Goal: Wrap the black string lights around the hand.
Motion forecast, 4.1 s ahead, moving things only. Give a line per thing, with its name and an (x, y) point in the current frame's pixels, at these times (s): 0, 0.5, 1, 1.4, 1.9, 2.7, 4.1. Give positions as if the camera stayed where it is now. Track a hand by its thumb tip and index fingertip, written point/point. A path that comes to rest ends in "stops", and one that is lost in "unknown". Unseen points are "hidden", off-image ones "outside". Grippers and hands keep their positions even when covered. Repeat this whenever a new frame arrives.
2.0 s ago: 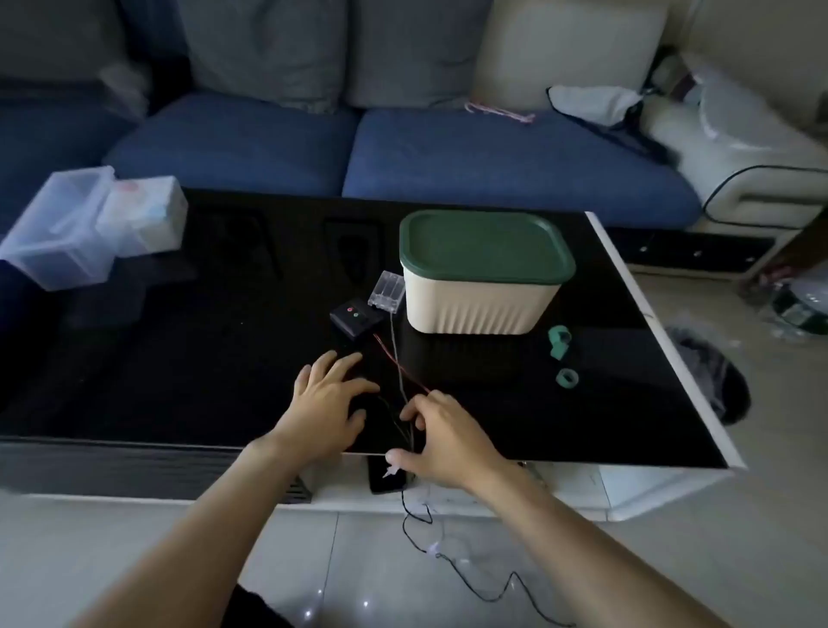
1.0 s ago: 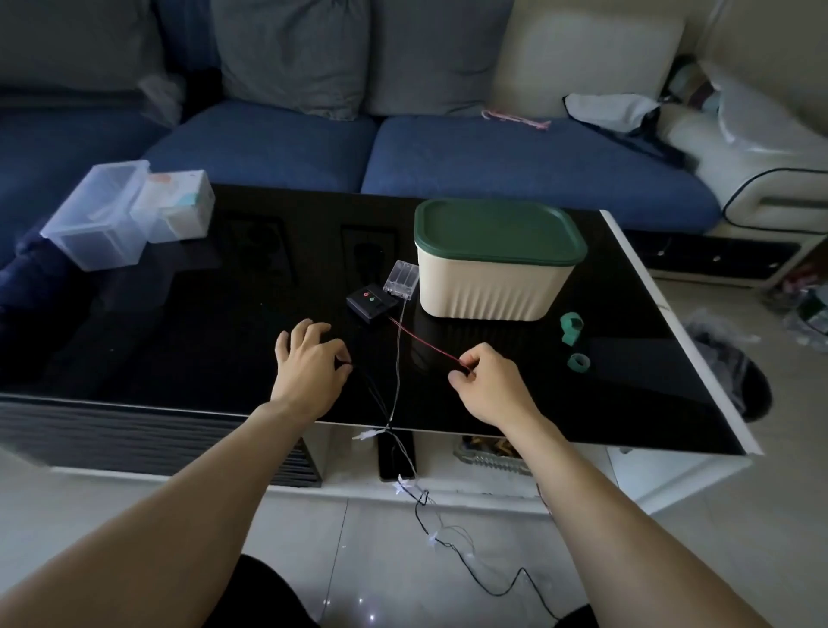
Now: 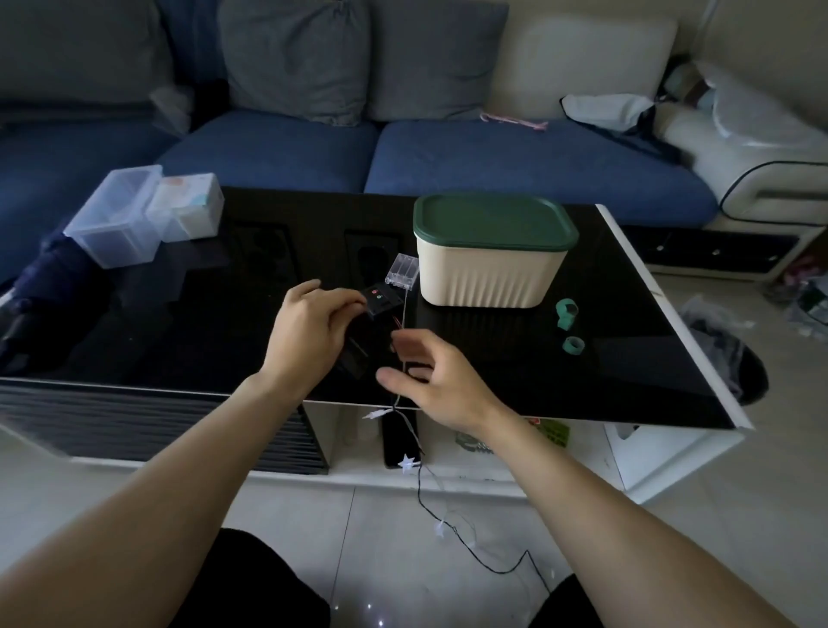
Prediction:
black string lights with battery box: (365, 339) (391, 344) (428, 462) (478, 435) (477, 442) (493, 450) (460, 431)
left hand: (353, 300)/(361, 299) (375, 326)/(387, 334) (469, 380)/(485, 402) (481, 350)/(504, 357) (493, 378)/(498, 351) (515, 377)/(528, 410) (476, 364)/(499, 369)
right hand: (379, 374)/(386, 344) (497, 330)/(499, 349) (542, 346)/(536, 366) (504, 430)/(506, 458) (497, 440)/(507, 467) (487, 447)/(491, 450) (501, 412)/(512, 442)

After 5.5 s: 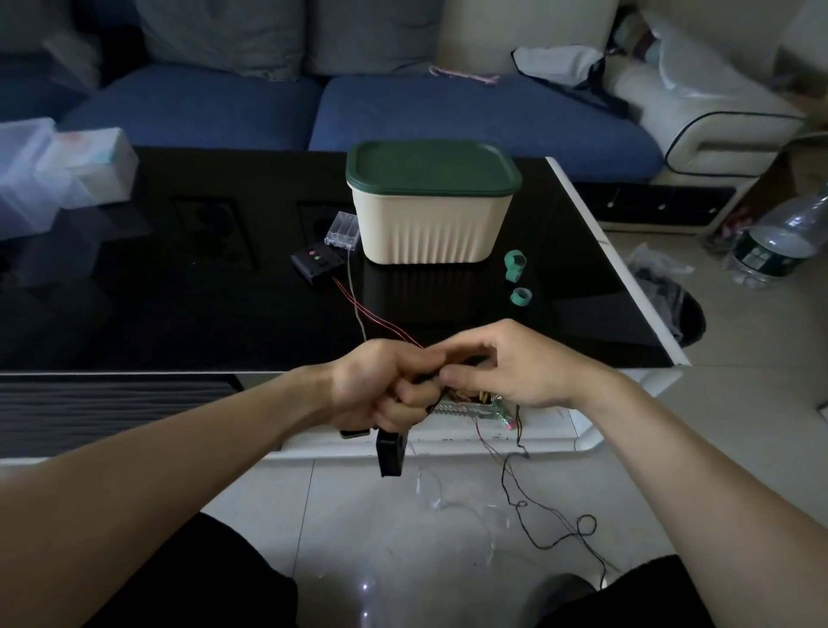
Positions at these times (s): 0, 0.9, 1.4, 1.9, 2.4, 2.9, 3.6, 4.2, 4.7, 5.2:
black string lights with battery box: (401, 427) (383, 392) (394, 427) (391, 429) (383, 378) (397, 384) (391, 435) (400, 430) (392, 411) (366, 393)
left hand: (445, 355)/(444, 384) (383, 293)/(390, 315) (424, 377)/(446, 374) (439, 347)/(441, 395) (371, 279)/(408, 299) (418, 309)/(439, 354) (436, 325)/(466, 414) (440, 341)/(408, 371) (422, 325)/(423, 350) (381, 292)/(390, 308)
right hand: (439, 375)/(418, 352) (439, 385)/(455, 409) (387, 400)/(409, 428) (437, 359)/(430, 354) (439, 358)/(436, 384) (396, 403)/(417, 429) (432, 414)/(430, 414) (439, 360)/(430, 378) (434, 327)/(422, 330) (442, 370)/(433, 392)

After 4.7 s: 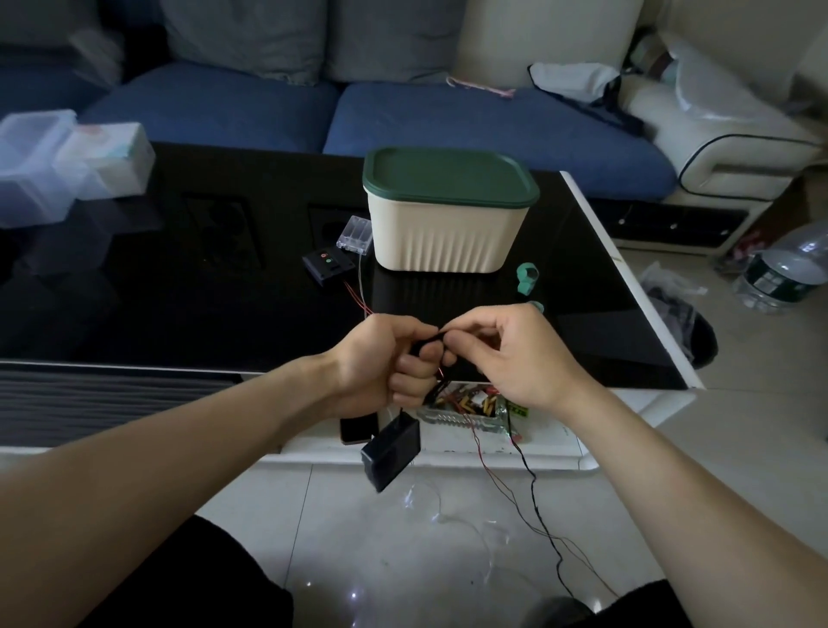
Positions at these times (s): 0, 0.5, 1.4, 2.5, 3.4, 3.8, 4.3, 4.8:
black string lights with battery box: (401, 421) (374, 401) (398, 430) (389, 373) (392, 427) (389, 386) (398, 424) (400, 426)
left hand: (435, 335)/(436, 360) (394, 298)/(404, 315) (429, 397)/(463, 417) (404, 297)/(435, 306) (441, 350)/(446, 377) (397, 300)/(415, 303) (439, 342)/(454, 392) (433, 367)/(453, 409)
right hand: (447, 337)/(435, 340) (452, 381)/(442, 403) (422, 398)/(434, 390) (399, 393)/(405, 421) (452, 345)/(462, 366) (429, 375)/(418, 391) (409, 396)/(401, 400) (439, 376)/(439, 368)

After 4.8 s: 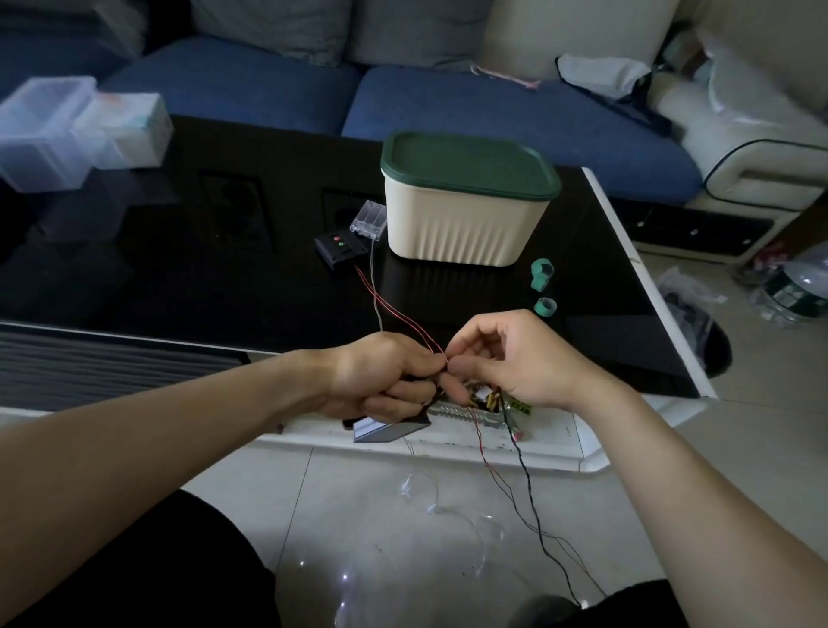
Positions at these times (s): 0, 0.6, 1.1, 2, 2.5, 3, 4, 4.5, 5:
black string lights with battery box: (404, 414) (400, 372) (404, 379) (405, 416) (401, 369) (400, 419) (400, 382) (408, 374) (407, 410)
left hand: (441, 357)/(459, 401) (422, 314)/(449, 331) (436, 326)/(458, 371) (433, 338)/(406, 351) (418, 312)/(447, 317) (455, 341)/(467, 410) (422, 288)/(434, 313) (440, 326)/(463, 345) (479, 370)/(447, 384)
right hand: (446, 367)/(448, 359) (416, 366)/(408, 385) (407, 388)/(421, 408) (463, 351)/(475, 386) (424, 418)/(427, 431) (414, 405)/(419, 418) (453, 368)/(455, 408) (415, 418)/(411, 425) (427, 444)/(442, 444)

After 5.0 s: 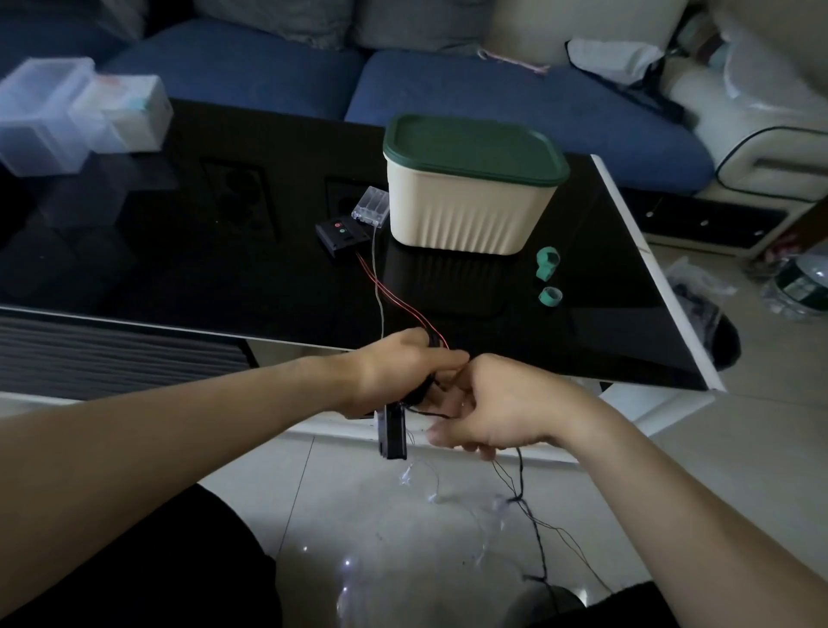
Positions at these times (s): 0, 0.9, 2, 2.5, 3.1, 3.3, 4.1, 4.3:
black string lights with battery box: (408, 399) (426, 389) (408, 342) (420, 391) (425, 416) (436, 399) (418, 353) (420, 366)
left hand: (481, 359)/(448, 373) (457, 332)/(406, 351) (426, 272)/(456, 306) (470, 323)/(474, 386) (480, 377)/(444, 417) (464, 347)/(422, 366) (438, 293)/(459, 319) (457, 315)/(466, 347)
right hand: (427, 434)/(443, 434) (466, 355)/(463, 382) (450, 373)/(462, 398) (439, 392)/(435, 376) (467, 396)/(468, 383) (469, 370)/(468, 372) (433, 400)/(444, 424) (436, 386)/(444, 378)

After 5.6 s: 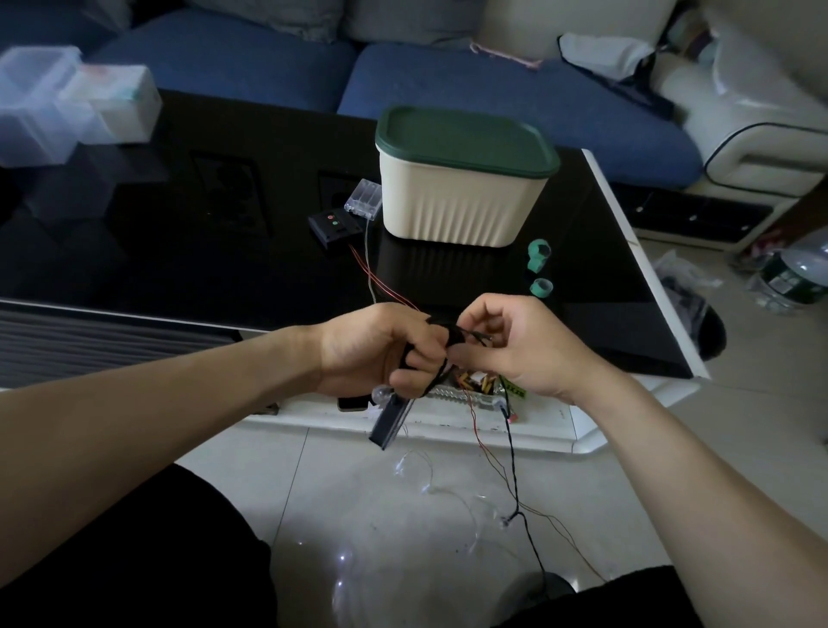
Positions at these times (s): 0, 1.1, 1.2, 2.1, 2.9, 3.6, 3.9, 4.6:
black string lights with battery box: (424, 369) (400, 328) (406, 327) (423, 374) (419, 369) (423, 371) (409, 360) (414, 365)
left hand: (441, 357)/(416, 351) (419, 275)/(439, 301) (419, 276)/(460, 302) (466, 322)/(474, 375) (459, 314)/(467, 378) (470, 334)/(454, 379) (442, 296)/(419, 332) (450, 307)/(416, 322)
right hand: (446, 359)/(453, 336) (446, 335)/(470, 379) (426, 345)/(442, 385) (440, 382)/(454, 353) (459, 346)/(455, 358) (466, 335)/(455, 336) (450, 333)/(428, 324) (467, 331)/(482, 344)

